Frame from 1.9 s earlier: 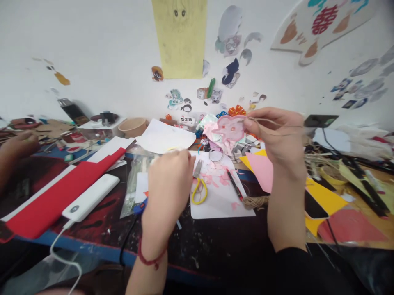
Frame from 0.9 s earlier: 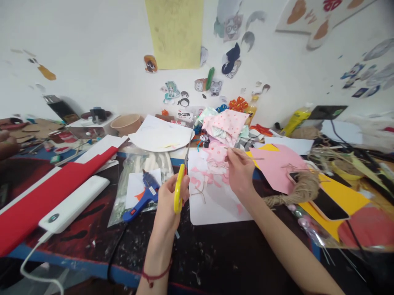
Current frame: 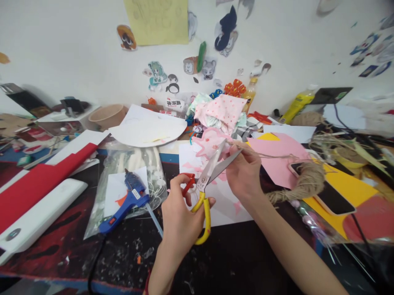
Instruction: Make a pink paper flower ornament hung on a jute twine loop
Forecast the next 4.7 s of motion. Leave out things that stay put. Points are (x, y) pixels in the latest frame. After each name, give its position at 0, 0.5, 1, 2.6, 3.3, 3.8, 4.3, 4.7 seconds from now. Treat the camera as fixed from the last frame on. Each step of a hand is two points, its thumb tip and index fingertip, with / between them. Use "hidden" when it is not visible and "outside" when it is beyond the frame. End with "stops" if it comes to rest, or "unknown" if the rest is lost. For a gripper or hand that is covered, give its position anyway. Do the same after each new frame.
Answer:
pink paper flower with twine loop: (213, 144) (224, 139) (230, 139) (208, 163) (208, 157) (202, 156) (200, 160) (197, 161)
scissors with red and yellow handles: (201, 185) (194, 183) (183, 183) (187, 186) (188, 188) (196, 185) stops
left hand: (204, 196)/(189, 181) (199, 193)/(181, 183) (176, 179)/(193, 210) (182, 183)/(193, 204) (189, 190)/(188, 193) (197, 197)/(183, 187) (197, 196)/(183, 185) (199, 197)/(184, 189)
right hand: (231, 147)/(231, 147) (238, 139)/(238, 145) (245, 136)/(246, 144) (213, 153)/(214, 153) (217, 148)/(217, 146) (218, 153)/(218, 150) (212, 159)/(213, 157) (211, 161)/(210, 158)

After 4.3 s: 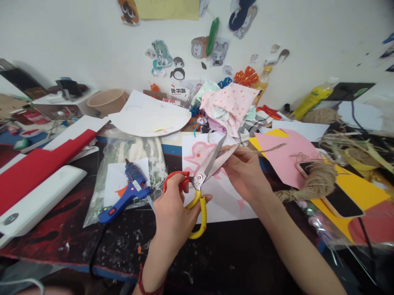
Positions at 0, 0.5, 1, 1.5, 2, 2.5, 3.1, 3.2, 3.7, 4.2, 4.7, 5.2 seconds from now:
pink paper flower with twine loop: (207, 154) (204, 155) (204, 156) (204, 157) (216, 154) (227, 158) (176, 234) hidden hidden hidden hidden hidden
scissors with red and yellow handles: (199, 180) (197, 181) (196, 182) (197, 182) (177, 172) (204, 174) hidden hidden hidden (202, 176) stops
left hand: (201, 191)/(186, 179) (203, 192)/(187, 184) (202, 192)/(186, 183) (203, 191)/(186, 185) (186, 178)/(172, 181) (196, 176)/(199, 172) unknown
right hand: (222, 154)/(223, 151) (221, 156)/(219, 153) (220, 155)/(220, 156) (219, 156)/(220, 155) (226, 144)/(228, 141) (232, 136)/(226, 136) unknown

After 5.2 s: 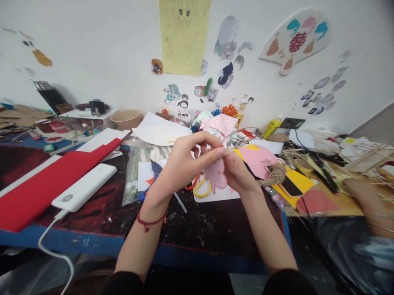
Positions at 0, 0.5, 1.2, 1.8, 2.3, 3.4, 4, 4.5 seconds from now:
pink paper flower with twine loop: (216, 173) (241, 120) (248, 107) (241, 108) (246, 107) (250, 104) (216, 116) (216, 123)
left hand: (223, 149)/(221, 153) (251, 102)/(245, 105) (252, 94)/(250, 90) (245, 90)/(244, 94) (245, 90)/(245, 93) (252, 95)/(254, 91) (229, 84)/(231, 93) (231, 88)/(235, 97)
right hand: (226, 160)/(209, 157) (240, 116)/(239, 111) (244, 101)/(244, 103) (242, 97)/(240, 98) (245, 97)/(243, 97) (252, 95)/(247, 93) (228, 112)/(222, 113) (218, 128)/(212, 117)

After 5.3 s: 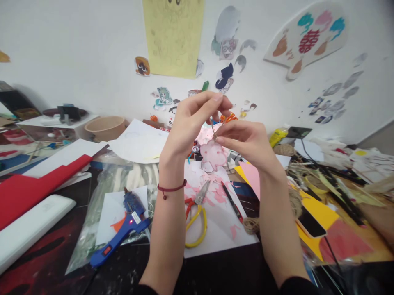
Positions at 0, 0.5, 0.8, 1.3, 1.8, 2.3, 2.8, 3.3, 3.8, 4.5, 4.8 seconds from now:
pink paper flower with twine loop: (214, 153) (216, 152) (217, 148) (218, 156) (194, 184) (193, 202) (240, 208) (248, 151) (219, 170) (212, 206) (218, 196)
scissors with red and yellow handles: (198, 202) (198, 202) (198, 202) (198, 202) (198, 202) (190, 207) (192, 200) (184, 197) (170, 191) (163, 178) (166, 173)
left hand: (222, 93)/(230, 110) (219, 88)/(228, 106) (217, 84)/(225, 104) (226, 80)/(235, 104) (191, 73)/(202, 103) (172, 228)/(168, 227) (189, 226)/(186, 222) unknown
right hand: (215, 142)/(216, 137) (220, 135)/(221, 136) (222, 130)/(222, 131) (217, 141)/(196, 142) (195, 171)/(197, 158) (198, 196)/(203, 182) (254, 204)/(260, 186) (266, 137)/(284, 117) (222, 165)/(221, 148) (207, 178)/(202, 174) (211, 168)/(209, 163)

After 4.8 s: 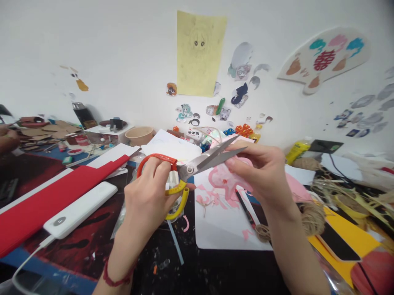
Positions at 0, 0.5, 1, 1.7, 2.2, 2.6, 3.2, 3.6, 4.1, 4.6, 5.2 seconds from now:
pink paper flower with twine loop: (228, 176) (240, 162) (248, 136) (251, 145) (245, 145) (242, 143) (247, 147) (246, 152) (246, 153) (243, 154) (245, 148)
scissors with red and yellow handles: (187, 170) (197, 157) (197, 152) (204, 131) (196, 126) (201, 132) (208, 151) (210, 150) (209, 152) (210, 151) (195, 147)
left hand: (184, 178)/(171, 171) (197, 165)/(186, 157) (212, 163)/(197, 155) (240, 143)/(219, 133) (239, 142)/(212, 130) (231, 150)/(207, 135) (226, 166)/(203, 148) (235, 167)/(207, 150) (233, 169)/(208, 153) (230, 170)/(205, 155) (212, 167)/(196, 150)
right hand: (224, 159)/(222, 153) (239, 145)/(238, 139) (256, 128)/(258, 123) (265, 126)/(261, 129) (257, 135)/(259, 133) (256, 134)/(260, 133) (255, 139)/(259, 136) (250, 143)/(254, 138) (254, 143)/(250, 143) (252, 142)/(249, 142) (257, 134)/(257, 135)

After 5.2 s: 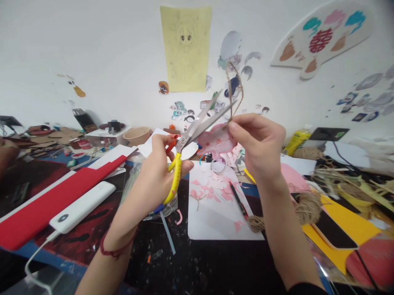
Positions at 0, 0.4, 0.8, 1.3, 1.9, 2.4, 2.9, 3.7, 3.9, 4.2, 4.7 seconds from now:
pink paper flower with twine loop: (217, 140) (226, 129) (239, 125) (256, 123) (258, 121) (243, 132) (241, 132) (273, 109) (273, 110) (273, 112) (275, 113)
scissors with red and yellow handles: (182, 143) (198, 107) (215, 100) (237, 81) (234, 92) (233, 100) (233, 101) (259, 117) (258, 118) (260, 119) (261, 121)
left hand: (190, 160)/(175, 146) (228, 119)/(199, 115) (248, 113)/(217, 113) (257, 106)/(235, 96) (264, 109)/(234, 101) (249, 117)/(231, 109) (249, 118)/(230, 109) (256, 135)/(238, 113) (256, 136)/(240, 115) (258, 139)/(239, 120) (257, 137)/(237, 124)
right hand: (226, 125)/(229, 126) (234, 124)/(232, 126) (242, 122)/(236, 124) (267, 113)/(267, 104) (262, 110)/(269, 107) (257, 119)/(262, 115) (256, 123)/(263, 119) (313, 100)/(321, 98) (309, 101)/(316, 101) (311, 101)/(316, 102) (313, 102)/(319, 102)

